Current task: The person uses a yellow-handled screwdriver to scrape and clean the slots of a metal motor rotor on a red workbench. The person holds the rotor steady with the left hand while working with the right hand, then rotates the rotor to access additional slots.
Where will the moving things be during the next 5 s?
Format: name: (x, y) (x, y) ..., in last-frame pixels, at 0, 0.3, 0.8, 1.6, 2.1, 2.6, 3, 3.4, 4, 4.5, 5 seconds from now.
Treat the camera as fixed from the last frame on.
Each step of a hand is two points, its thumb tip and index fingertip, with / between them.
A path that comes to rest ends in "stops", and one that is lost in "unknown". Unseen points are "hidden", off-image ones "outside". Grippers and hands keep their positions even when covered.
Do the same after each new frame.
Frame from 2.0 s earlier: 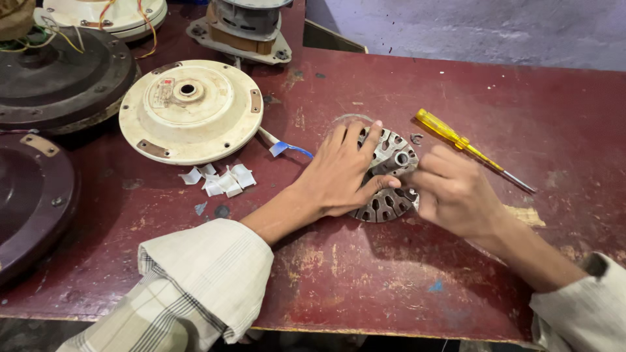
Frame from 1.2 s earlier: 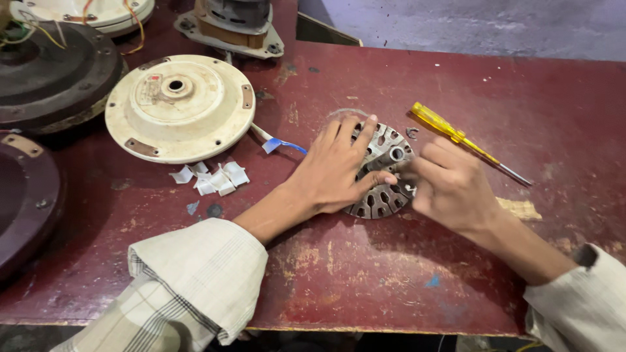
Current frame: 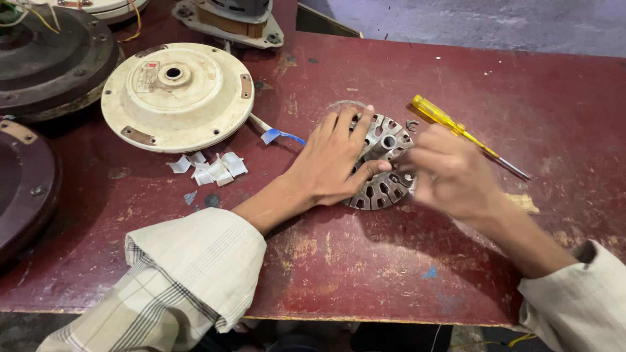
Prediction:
yellow-handled screwdriver: (459, 129) (459, 129) (459, 129) (459, 129) (459, 129) (459, 129) (459, 129) (547, 64) (463, 61) (444, 71) (423, 79)
flat brown blade strip: (399, 162) (409, 163) hidden hidden (396, 168) (437, 133) (452, 153) (463, 175) stops
right hand: (424, 164)/(408, 164) (427, 160)/(406, 158) (414, 164)/(403, 161) (422, 168)/(408, 161) (422, 165)/(404, 162) (440, 130)/(450, 125) (469, 151)/(488, 145) (502, 77)/(515, 62) (427, 69)/(458, 97) (414, 77)/(444, 99) (406, 93)/(432, 106)

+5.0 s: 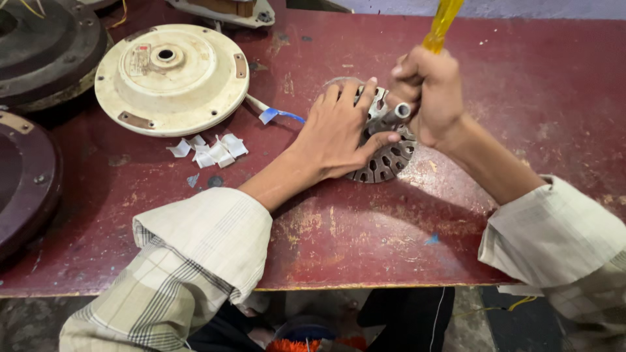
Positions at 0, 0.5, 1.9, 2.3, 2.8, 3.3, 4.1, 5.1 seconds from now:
yellow-handled screwdriver: (433, 43) (432, 46) (446, 39) (469, 32) (455, 43) (445, 50) (474, 50) (533, 33)
left hand: (397, 140)/(368, 79) (397, 138)/(370, 78) (396, 140)/(369, 80) (396, 137)/(366, 78) (398, 139)/(367, 79) (397, 140)/(365, 79) (391, 130)/(361, 81) (396, 128)/(355, 82)
right hand: (410, 65)/(437, 78) (406, 69)/(429, 82) (417, 61)/(437, 75) (425, 56)/(447, 75) (424, 60)/(447, 75) (414, 62)/(440, 75) (441, 60)/(454, 82) (473, 37)/(484, 75)

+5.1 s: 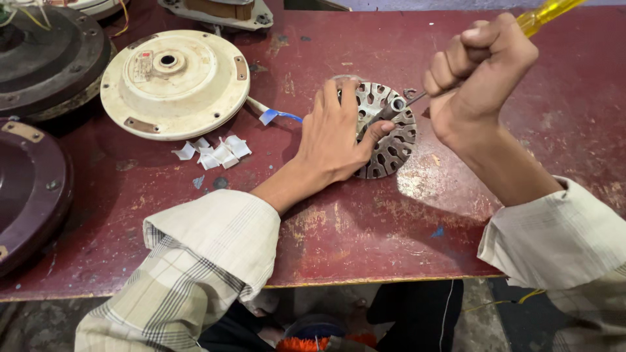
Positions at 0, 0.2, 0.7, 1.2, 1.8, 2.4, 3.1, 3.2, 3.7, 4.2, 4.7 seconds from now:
yellow-handled screwdriver: (526, 24) (479, 41) (467, 47) (499, 20) (479, 18) (484, 17) (449, 38) (471, 15) (456, 27) (459, 34) outside
right hand: (469, 31)/(481, 68) (443, 45)/(457, 70) (438, 46)/(453, 61) (446, 43)/(459, 69) (435, 44)/(456, 65) (438, 38)/(457, 59) (427, 49)/(449, 61) (433, 47)/(456, 63) (428, 47)/(452, 62) (431, 48)/(452, 60) (462, 18)/(480, 44)

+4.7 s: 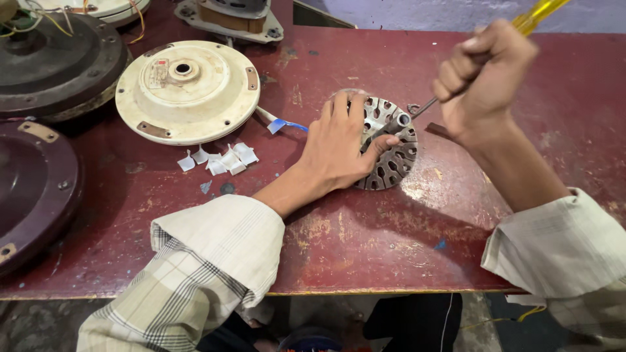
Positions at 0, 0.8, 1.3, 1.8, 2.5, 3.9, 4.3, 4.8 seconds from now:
yellow-handled screwdriver: (523, 24) (466, 39) (460, 45) (431, 60) (424, 54) (444, 56) (464, 54) (457, 68)
right hand: (466, 40)/(483, 64) (426, 65)/(449, 75) (431, 66)/(453, 77) (407, 82)/(430, 89) (404, 75)/(430, 88) (418, 75)/(443, 89) (433, 67)/(452, 88) (427, 76)/(443, 93)

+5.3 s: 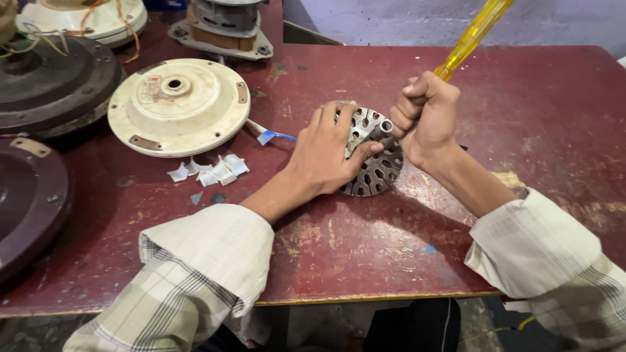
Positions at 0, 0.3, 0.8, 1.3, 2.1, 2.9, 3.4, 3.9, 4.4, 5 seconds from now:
yellow-handled screwdriver: (443, 72) (449, 73) (482, 76) (513, 116) (480, 186) (477, 172) (468, 174) (476, 176) (481, 173) (493, 171)
right hand: (413, 83)/(432, 101) (420, 78)/(435, 99) (450, 70)/(431, 111) (459, 95)/(448, 100) (409, 162)/(405, 153) (400, 156)/(404, 151) (395, 157)/(399, 150) (396, 156)/(404, 154) (401, 157)/(404, 153) (405, 151)/(410, 149)

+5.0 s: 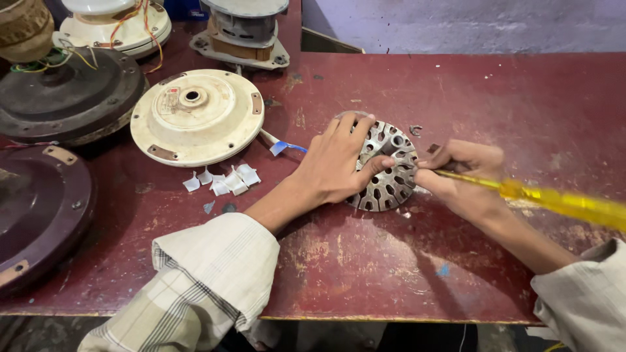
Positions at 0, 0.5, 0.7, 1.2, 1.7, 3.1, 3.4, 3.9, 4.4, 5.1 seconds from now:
yellow-handled screwdriver: (512, 190) (486, 202) (484, 198) (491, 197) (493, 199) (493, 195) (489, 195) (495, 192) stops
right hand: (417, 164)/(422, 162) (409, 175)/(417, 170) (408, 171)/(416, 166) (413, 171)/(421, 169) (413, 174)/(419, 171) (412, 170)/(420, 169) stops

